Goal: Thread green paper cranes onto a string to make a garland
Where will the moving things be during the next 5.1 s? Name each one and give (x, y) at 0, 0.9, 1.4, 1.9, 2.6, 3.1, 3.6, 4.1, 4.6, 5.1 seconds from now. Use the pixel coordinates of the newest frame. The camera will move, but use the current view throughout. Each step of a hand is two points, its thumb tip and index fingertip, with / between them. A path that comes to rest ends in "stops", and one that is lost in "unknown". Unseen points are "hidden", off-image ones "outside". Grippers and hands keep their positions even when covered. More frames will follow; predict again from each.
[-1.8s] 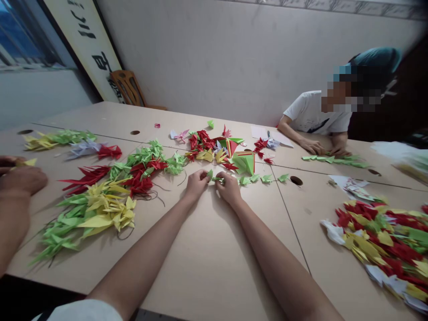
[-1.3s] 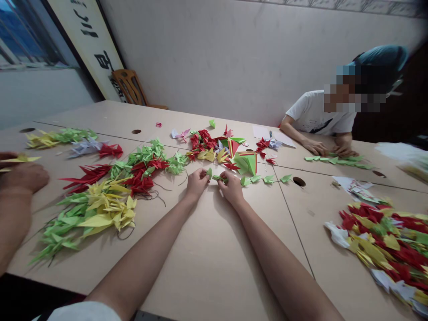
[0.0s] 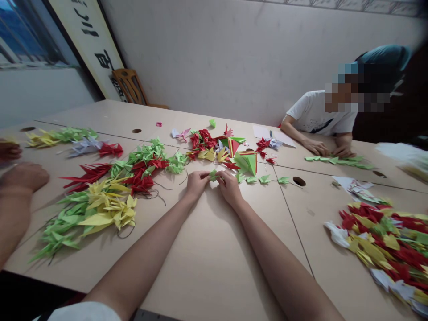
left hand: (212, 176)/(214, 174) (216, 174)/(212, 175) (210, 172)/(208, 171) (214, 178)/(214, 175) (216, 176)/(214, 174) (216, 174)/(214, 173) (220, 181)/(218, 176) (214, 179)/(216, 173) stops
right hand: (219, 178)/(214, 178) (220, 179)/(218, 172) (220, 179)/(214, 177) (219, 176)/(218, 176) (218, 177)/(219, 178) (217, 177)/(219, 178) (218, 176)/(220, 177) (219, 173)/(220, 177) (219, 174)/(222, 175) (217, 176)/(219, 177)

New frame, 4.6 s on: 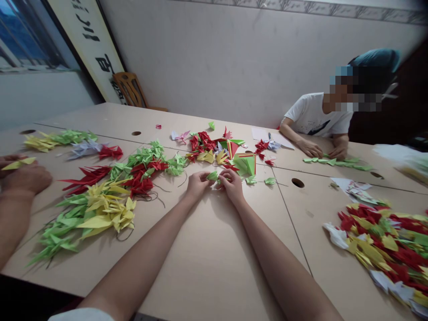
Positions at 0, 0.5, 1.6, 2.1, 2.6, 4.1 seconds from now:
left hand: (215, 183)/(215, 176) (216, 182)/(214, 176) (216, 182)/(215, 176) (216, 180)/(213, 175) (216, 178)/(212, 176) (212, 174)/(208, 173)

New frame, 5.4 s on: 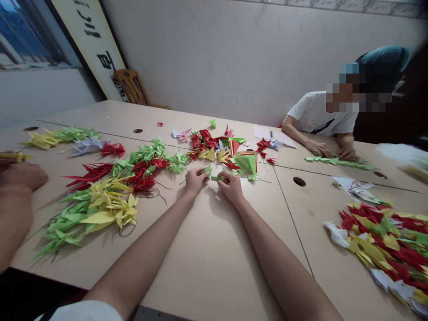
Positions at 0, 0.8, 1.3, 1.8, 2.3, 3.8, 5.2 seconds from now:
string of green paper cranes: (215, 177) (216, 176) (219, 176) (220, 178) (221, 177) (221, 177) (207, 169)
left hand: (211, 172)/(209, 169) (220, 181)/(219, 173) (217, 176)/(214, 173) (217, 175)/(213, 172) (215, 174)/(211, 170) (208, 172)/(205, 169) (211, 171)/(207, 170)
right hand: (220, 181)/(218, 180) (218, 178)/(220, 175) (225, 172)/(224, 168) (221, 181)/(219, 174) (222, 179)/(220, 168) (236, 179)/(233, 176) (219, 176)/(216, 176)

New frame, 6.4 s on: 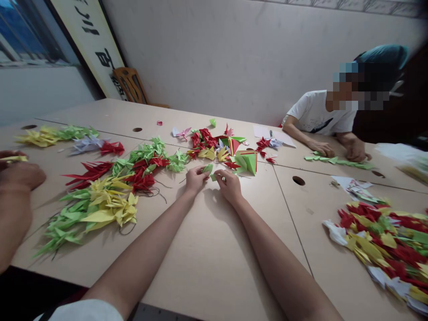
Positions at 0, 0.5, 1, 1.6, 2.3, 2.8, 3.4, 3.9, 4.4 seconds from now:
string of green paper cranes: (212, 172) (212, 172) (216, 173) (211, 173) (203, 168) (218, 176) (214, 176) stops
right hand: (217, 175)/(213, 176) (217, 175)/(214, 175) (219, 175)/(219, 172) (234, 171)/(231, 166) (220, 177)/(221, 177) (222, 180)/(219, 175) (216, 179)/(214, 178) (217, 176)/(217, 177) (217, 174)/(215, 174)

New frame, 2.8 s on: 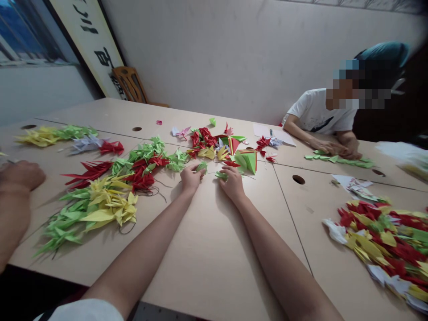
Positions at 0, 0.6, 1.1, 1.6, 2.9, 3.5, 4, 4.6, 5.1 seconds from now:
string of green paper cranes: (218, 175) (214, 176) (213, 174) (212, 173) (213, 174) (215, 173) (213, 173) (205, 169) (205, 168)
left hand: (206, 169)/(204, 167) (207, 169)/(205, 167) (207, 169)/(205, 167) (208, 169)/(205, 167) (210, 177)/(212, 169) (219, 178)/(217, 170) (215, 177)/(213, 170) (210, 170)/(205, 165) (209, 170)/(204, 165)
right hand: (222, 179)/(218, 174) (216, 178)/(213, 177) (217, 175)/(217, 176) (216, 174)/(215, 173) (217, 176)/(214, 175) (219, 175)/(219, 174) (223, 173)/(218, 172) (233, 176)/(225, 169) (224, 179)/(218, 176)

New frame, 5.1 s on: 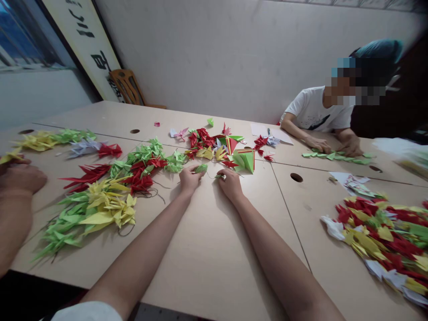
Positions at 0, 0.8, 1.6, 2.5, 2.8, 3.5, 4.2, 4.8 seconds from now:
string of green paper cranes: (203, 169) (203, 169) (203, 169) (203, 170) (210, 174) (211, 172) (211, 172) (204, 169)
left hand: (207, 170)/(202, 165) (207, 171)/(203, 166) (205, 172)/(203, 166) (206, 172)/(203, 166) (212, 177)/(212, 169) (217, 177)/(213, 170) (214, 175)/(210, 169) (206, 172)/(202, 167)
right hand: (222, 179)/(216, 176) (214, 176)/(210, 174) (214, 179)/(209, 176) (215, 175)/(213, 175) (216, 175)/(215, 174) (217, 173)/(215, 173) (222, 170)/(219, 169) (230, 176)/(226, 174)

